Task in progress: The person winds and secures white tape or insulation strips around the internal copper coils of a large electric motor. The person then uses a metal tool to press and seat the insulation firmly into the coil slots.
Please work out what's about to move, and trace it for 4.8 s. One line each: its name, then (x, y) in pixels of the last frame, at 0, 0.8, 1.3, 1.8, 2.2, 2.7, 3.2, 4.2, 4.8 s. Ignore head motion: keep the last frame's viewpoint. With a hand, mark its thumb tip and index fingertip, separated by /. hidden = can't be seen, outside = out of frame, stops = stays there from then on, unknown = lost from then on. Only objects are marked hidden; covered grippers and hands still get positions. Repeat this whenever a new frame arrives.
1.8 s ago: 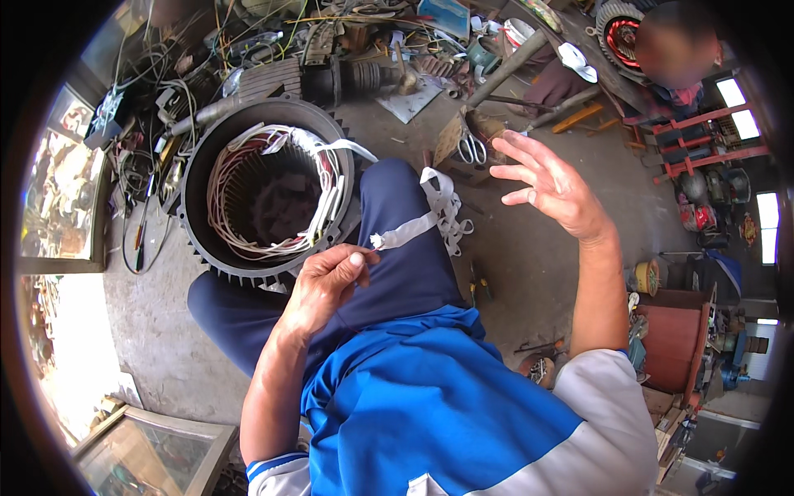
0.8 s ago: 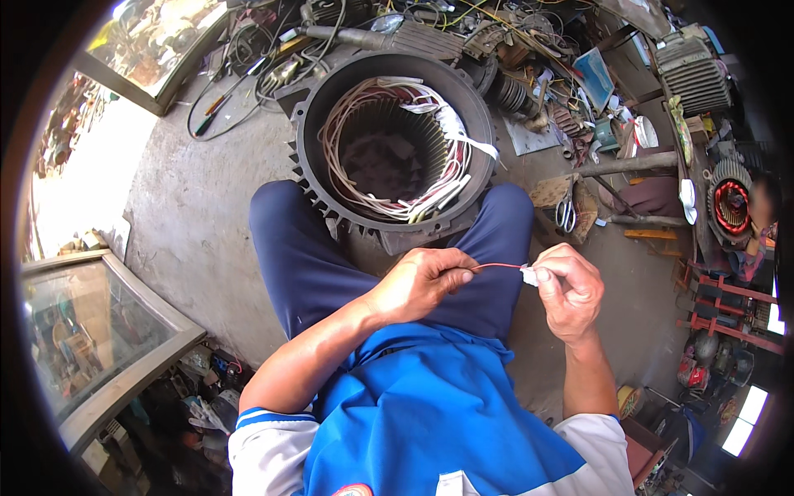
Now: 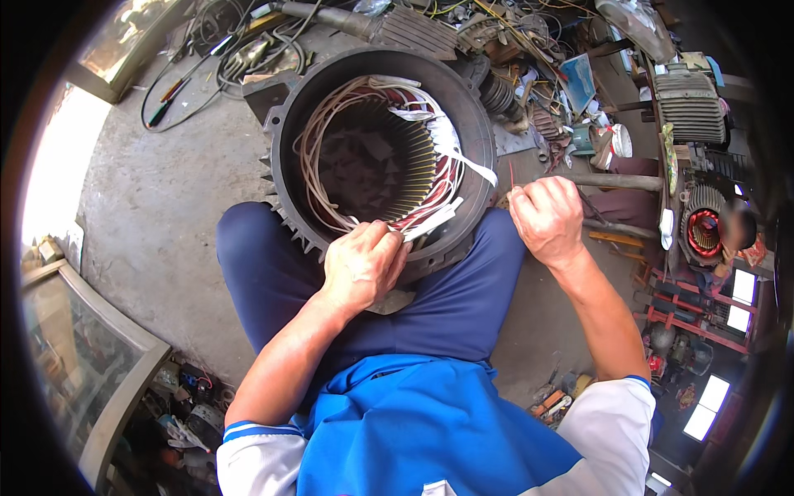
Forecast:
long white cloth tape: (474, 167) (473, 167) (441, 134) (492, 171) (482, 181) (491, 181) (484, 171) outside hidden
thin red wire needle: (511, 177) hidden hidden hidden hidden hidden (326, 173) hidden hidden
left hand: (402, 247)/(397, 241) (404, 246)/(392, 249) (419, 159)/(417, 151) (396, 166)/(390, 164) (386, 168)/(380, 174) (410, 158)/(402, 162) (302, 179)/(300, 180) (322, 259)/(315, 225) unknown
right hand: (516, 195)/(522, 199) (492, 162)/(495, 167) (455, 156)/(457, 157) (423, 217)/(428, 214) (389, 250)/(387, 248) (381, 245)/(384, 244) (389, 235)/(392, 238) (242, 401)/(224, 399) (376, 173)/(375, 168)

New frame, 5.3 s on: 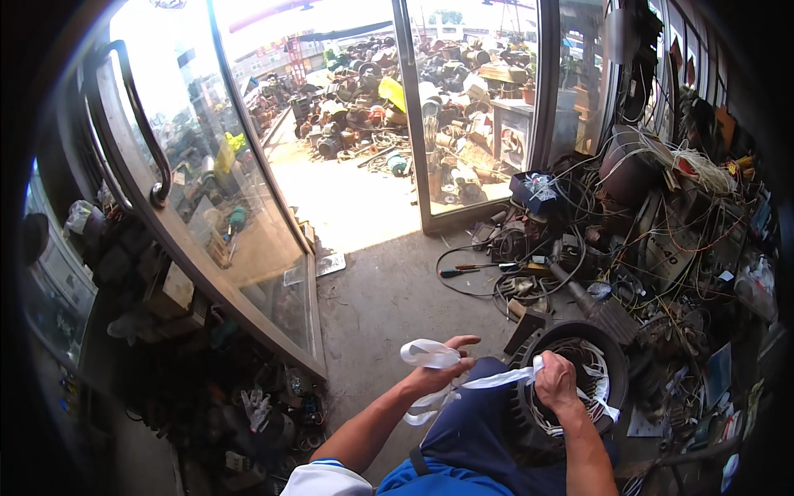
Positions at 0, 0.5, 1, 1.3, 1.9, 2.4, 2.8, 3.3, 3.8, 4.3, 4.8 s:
long white cloth tape: (437, 362) (386, 290) (586, 384) (482, 322) (586, 380) (459, 320) (597, 376) (478, 334) (567, 346) (497, 343) (589, 359)
thin red wire needle: hidden hidden hidden hidden hidden hidden hidden hidden hidden (408, 316) (423, 330)
left hand: (472, 361)/(475, 344) (362, 271)/(373, 278) (518, 369)/(513, 370) (359, 271)/(341, 248) (502, 343)/(503, 347) (350, 249)/(361, 248) (484, 330)/(488, 323) (375, 264)/(384, 260) (457, 303)/(449, 280) (408, 287)/(424, 287) (502, 339)/(501, 333)
right hand: (542, 370)/(543, 370) (554, 394)/(558, 382) (460, 368)/(467, 358) (557, 384)/(561, 377) (484, 368)/(492, 352) (553, 376)/(552, 379) (505, 368)/(510, 348) (549, 364)/(549, 366) (540, 370)/(546, 353) (543, 368)/(544, 370) (524, 370)/(540, 348)

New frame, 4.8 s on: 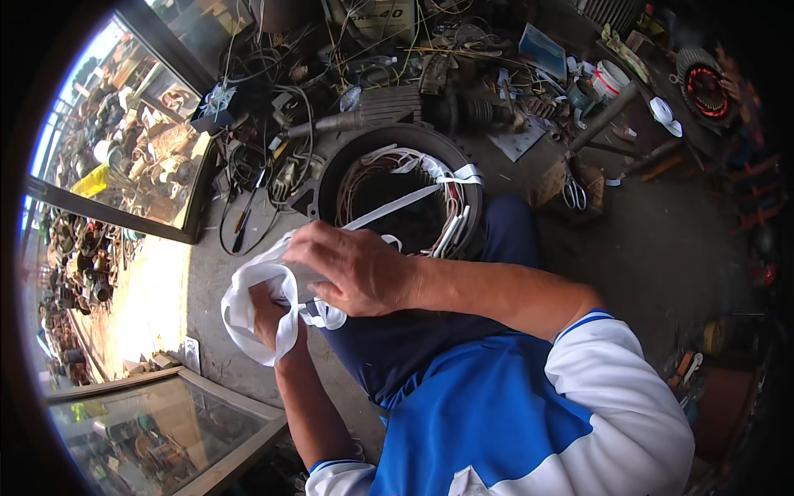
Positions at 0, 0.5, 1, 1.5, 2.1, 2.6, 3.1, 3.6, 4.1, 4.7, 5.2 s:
long white cloth tape: (261, 291) (210, 355) (336, 273) (280, 299) (213, 370) (325, 261) (342, 242) (318, 280) (312, 282) (330, 260) (287, 345)
thin red wire needle: (243, 346) (263, 337) hidden hidden hidden hidden hidden hidden hidden hidden hidden
left hand: (273, 282)/(271, 274) (200, 328)/(208, 313) (353, 257)/(348, 250) (244, 300)/(258, 298) (180, 398)/(183, 389) (340, 248)/(339, 237) (368, 251)/(369, 251) (295, 320)/(291, 312) (322, 290)/(314, 280) (327, 292)/(322, 285) (282, 372)/(270, 366)
right hand: (317, 283)/(295, 257) (365, 222)/(370, 223) (382, 222)/(364, 202) (439, 163)/(442, 156) (467, 165)/(468, 154) (453, 180)/(462, 183) (456, 167)/(460, 174) (440, 174)/(439, 173) (442, 178)/(436, 173) (460, 164)/(457, 157) (453, 172)/(455, 167)

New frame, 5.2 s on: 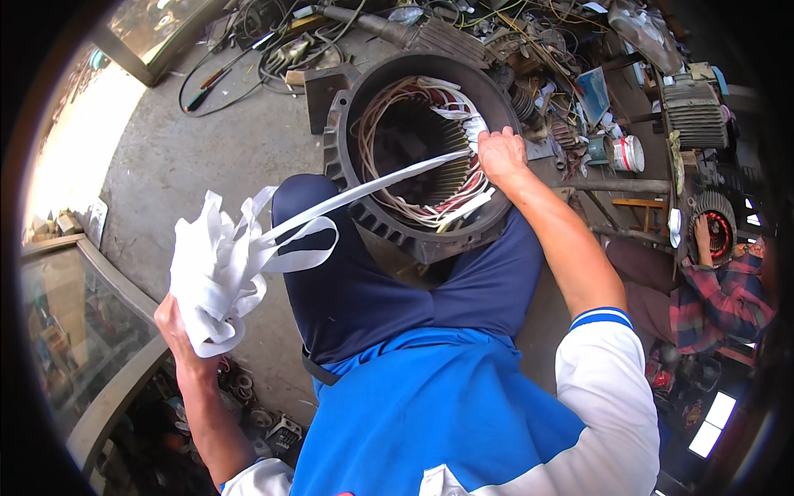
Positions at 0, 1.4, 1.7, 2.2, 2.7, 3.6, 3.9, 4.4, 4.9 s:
long white cloth tape: (226, 260) (437, 170) (571, 115) (482, 281) (582, 310) (532, 182) (522, 176) (502, 165) (494, 162)
thin red wire needle: hidden hidden (486, 335) (487, 332) (548, 306) (507, 291) (515, 272) (565, 199) hidden
right hand: (487, 146)/(489, 142) (596, 291)/(592, 293) (480, 336)/(475, 340) (483, 340)/(485, 335) (546, 317)/(558, 304) (516, 296)/(524, 294) (551, 287)/(558, 290) (566, 220)/(575, 226) (509, 178)/(514, 177)

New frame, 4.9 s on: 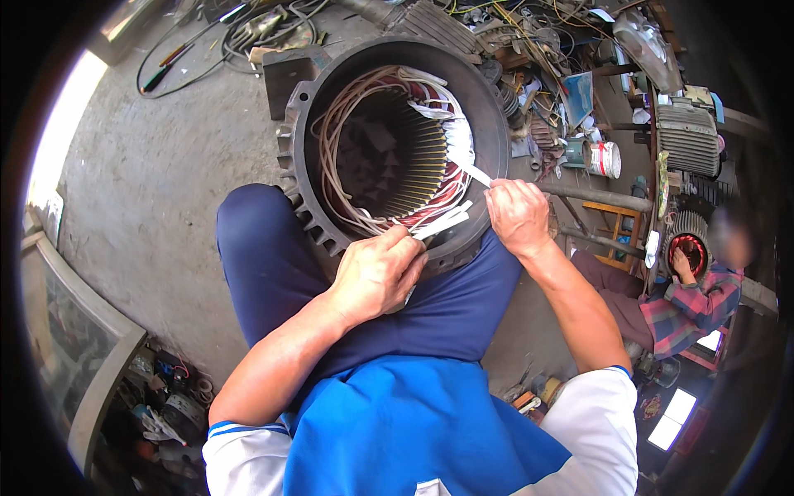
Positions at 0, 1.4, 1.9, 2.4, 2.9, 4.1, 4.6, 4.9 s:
long white cloth tape: (474, 172) (454, 136) (506, 183) (507, 184) (516, 187) outside outside outside
thin red wire needle: hidden hidden hidden (367, 188) (356, 161) hidden (75, 385) hidden
left hand: (420, 260)/(417, 255) (426, 148)/(415, 150) (396, 165)/(395, 164) (415, 158)/(405, 162) (351, 157)/(346, 156) (181, 206)/(207, 239) (104, 287)/(93, 258) (193, 243)/(232, 235)
right hand: (490, 194)/(496, 193) (465, 162)/(467, 163) (453, 214)/(455, 204) (489, 281)/(493, 271) (490, 274)/(495, 267) (289, 404)/(259, 380) (278, 218)/(286, 208) (264, 459)/(227, 460)

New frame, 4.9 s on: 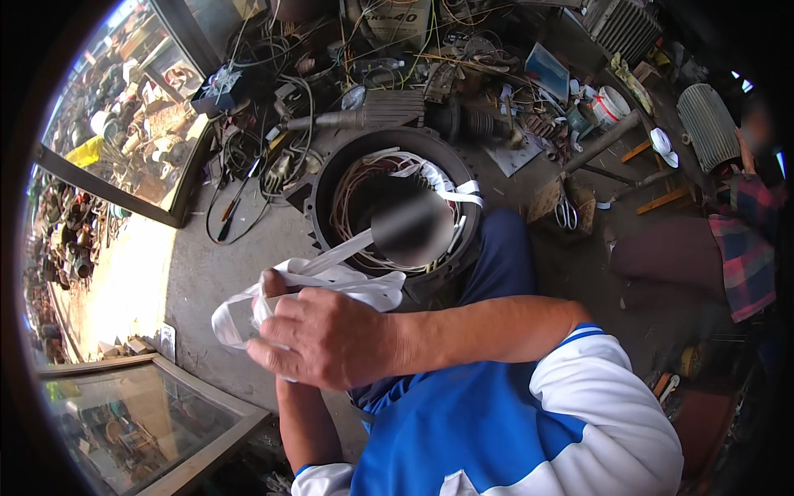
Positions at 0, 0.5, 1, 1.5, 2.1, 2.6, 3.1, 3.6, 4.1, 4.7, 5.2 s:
long white cloth tape: (310, 280) (203, 383) (175, 320) (290, 288) (180, 363) (253, 270) (205, 346) (233, 291) (272, 294) (322, 269) (191, 325)
left hand: (263, 283)/(286, 282) (187, 355)/(182, 338) (147, 342)/(147, 327) (328, 254)/(320, 258) (163, 358)/(154, 351) (236, 292)/(250, 259) (193, 339)/(192, 320) (201, 311)/(197, 287) (284, 276)/(291, 263) (363, 264)/(353, 247) (145, 363)/(134, 358)
right hand: (282, 363)/(256, 342) (351, 238)/(354, 238) (372, 229)/(372, 224) (251, 353)/(244, 337) (378, 224)/(381, 225) (309, 288)/(287, 271) (352, 230)/(358, 230) (362, 228)/(356, 211) (363, 228)/(368, 228) (458, 195)/(454, 182) (451, 191)/(447, 173)

